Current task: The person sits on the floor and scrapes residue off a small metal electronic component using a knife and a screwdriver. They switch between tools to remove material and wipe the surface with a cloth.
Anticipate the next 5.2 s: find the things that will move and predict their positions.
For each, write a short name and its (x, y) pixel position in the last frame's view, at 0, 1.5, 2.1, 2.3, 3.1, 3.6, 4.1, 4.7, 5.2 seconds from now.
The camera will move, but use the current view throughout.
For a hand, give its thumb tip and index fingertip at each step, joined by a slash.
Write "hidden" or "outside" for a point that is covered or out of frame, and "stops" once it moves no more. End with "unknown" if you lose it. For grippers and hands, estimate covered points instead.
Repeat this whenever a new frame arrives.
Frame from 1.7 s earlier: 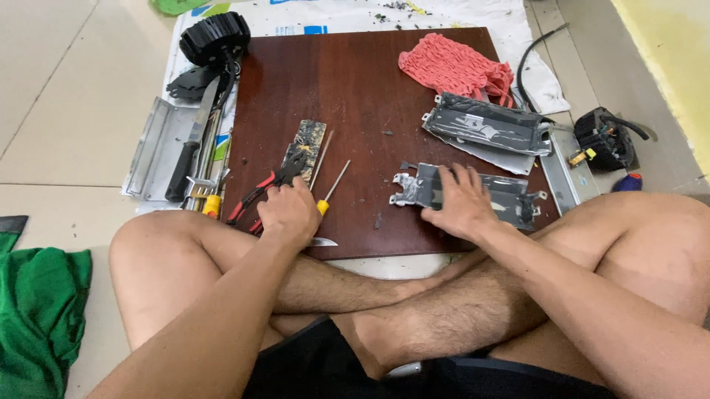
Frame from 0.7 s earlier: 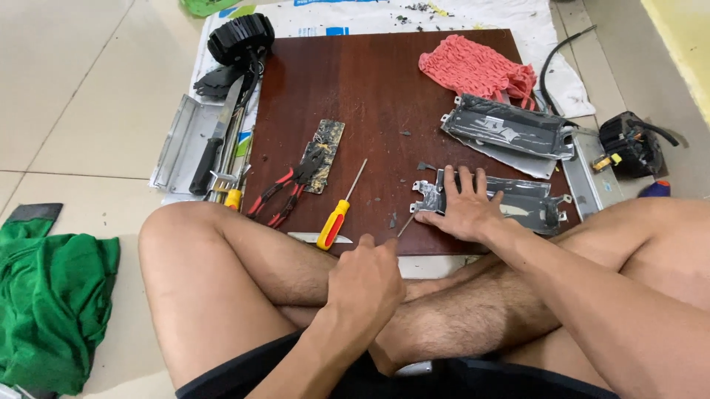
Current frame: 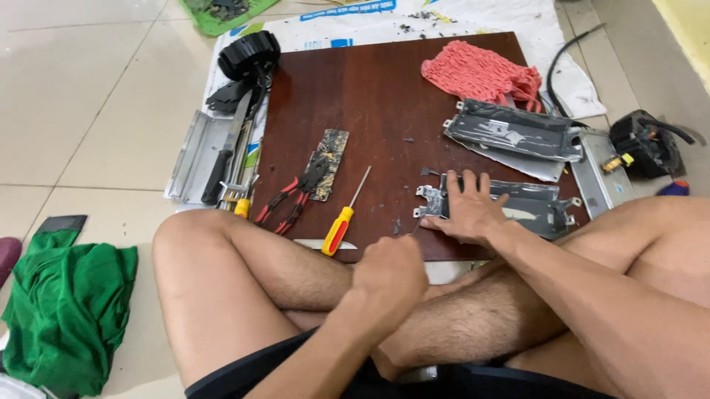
left hand: (407, 264)/(410, 264) (413, 265)/(404, 249) (426, 272)/(417, 238) (423, 264)/(421, 234) (418, 252)/(411, 244) (414, 263)/(412, 246) (414, 263)/(411, 240) (417, 251)/(412, 239) (411, 264)/(410, 238)

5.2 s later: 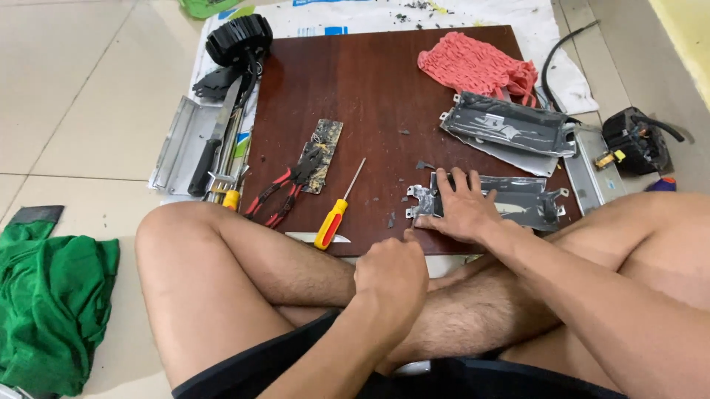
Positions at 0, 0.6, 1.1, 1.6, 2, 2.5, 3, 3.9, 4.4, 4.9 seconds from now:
grey metal casing half with mounting tabs: (487, 202) (487, 202) (489, 199) (486, 199) (488, 198) (488, 198) (486, 200) (484, 201) (483, 191) (488, 184)
blue-handled flathead screwdriver: (412, 229) (419, 228) (412, 230) (418, 223) (413, 229) (408, 208) (408, 208) (402, 204) (340, 184) (318, 178)
left hand: (404, 264)/(402, 237) (414, 260)/(411, 236) (403, 269)/(403, 238) (410, 256)/(411, 227) (411, 265)/(403, 237) (404, 233)/(401, 216) (423, 228)/(415, 222) (418, 240)/(409, 235) (336, 206)/(341, 186) (302, 227)/(302, 224)
right hand: (418, 219)/(442, 172) (423, 219)/(443, 171) (421, 216)/(444, 168) (414, 218)/(440, 171) (420, 218)/(443, 165) (418, 217)/(443, 171) (430, 218)/(441, 170) (429, 218)/(440, 173) (412, 209)/(443, 160) (416, 196)/(438, 156)

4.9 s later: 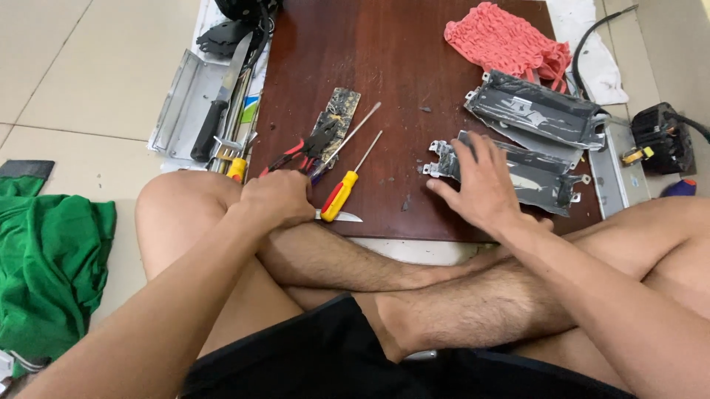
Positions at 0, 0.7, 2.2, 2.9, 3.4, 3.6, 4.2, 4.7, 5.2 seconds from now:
grey metal casing half with mounting tabs: (506, 175) (487, 188) stops
yellow and red screwdriver: (348, 181) (335, 141) (368, 101) stops
knife with wooden handle: (317, 214) hidden (322, 211) (329, 213) (332, 217) (333, 225) (338, 238) (332, 235) (337, 178)
left hand: (308, 206)/(306, 203) (297, 180)/(290, 171) (391, 206)/(386, 206) (403, 209)/(387, 210) (407, 215)/(388, 216) (403, 216)/(387, 220) (411, 218)/(391, 225) (392, 211)/(382, 220) (395, 195)/(396, 197)
right hand: (429, 181)/(455, 142) (437, 227)/(444, 194) (433, 223)/(457, 158) stops

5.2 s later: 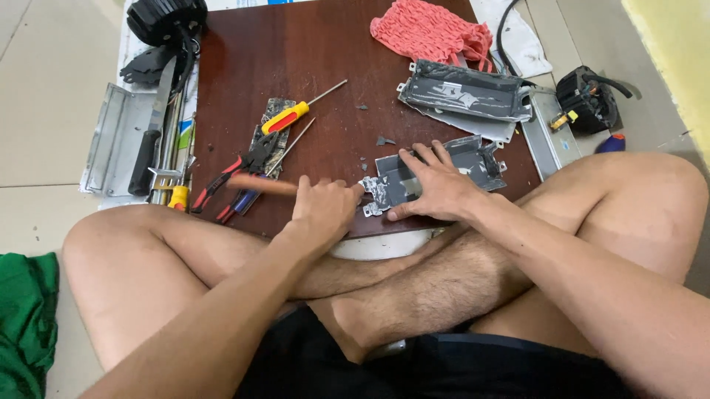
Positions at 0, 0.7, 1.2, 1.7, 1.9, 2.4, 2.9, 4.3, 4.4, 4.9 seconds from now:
left hand: (348, 199)/(351, 199) (354, 205)/(351, 204) (347, 202)/(348, 205) (342, 205)/(344, 206) (348, 201)/(351, 201) (348, 205)/(348, 211) (343, 201)/(345, 205) (344, 198)/(340, 200) (349, 200)/(347, 204) (345, 207)/(342, 210)

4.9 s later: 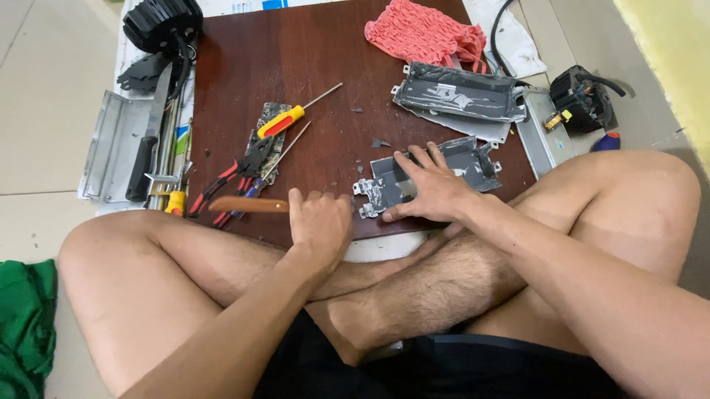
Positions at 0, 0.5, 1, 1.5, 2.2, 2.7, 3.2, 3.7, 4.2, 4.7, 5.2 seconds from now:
knife with wooden handle: (280, 206) (289, 205) (284, 215) (293, 252) hidden hidden hidden hidden (298, 259) (294, 241) (292, 243)
left hand: (341, 210)/(338, 213) (353, 211)/(348, 213) (348, 211)/(342, 215) (342, 215)/(340, 224) (344, 211)/(341, 215) (351, 207)/(349, 217) (338, 206)/(336, 215) (366, 208)/(351, 212) (341, 206)/(339, 212) (341, 199)/(340, 203) (342, 206)/(341, 205)
right hand: (380, 221)/(398, 156) (380, 222)/(398, 156) (380, 221)/(398, 154) (370, 207)/(400, 149) (371, 200)/(403, 149) stops

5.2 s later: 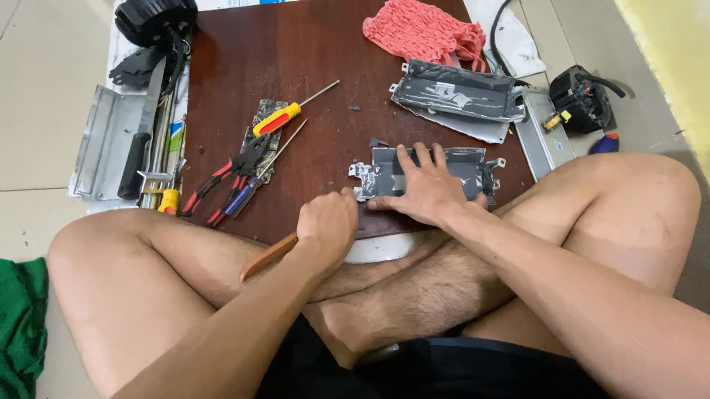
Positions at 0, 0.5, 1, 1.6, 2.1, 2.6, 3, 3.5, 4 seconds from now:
grey metal casing half with mounting tabs: (427, 176) (419, 183) (412, 182) (412, 183) (415, 184) (408, 185) stops
knife with wooden handle: (290, 243) (276, 170) (276, 177) (268, 190) (276, 201) (262, 201) (251, 220) (248, 209) (253, 217)
left hand: (341, 206)/(339, 205) (339, 190)/(338, 194) (344, 217)/(334, 212) (337, 213)/(330, 215) (341, 217)/(335, 221) (328, 208)/(326, 209) (318, 222)/(318, 222) (312, 223)/(322, 222) (319, 225)/(328, 222)
right hand: (365, 202)/(402, 152) (367, 229)/(384, 160) (366, 231)/(378, 162) (366, 232)/(378, 163) (370, 230)/(381, 161) (361, 230)/(376, 163) (356, 236)/(373, 168) stops

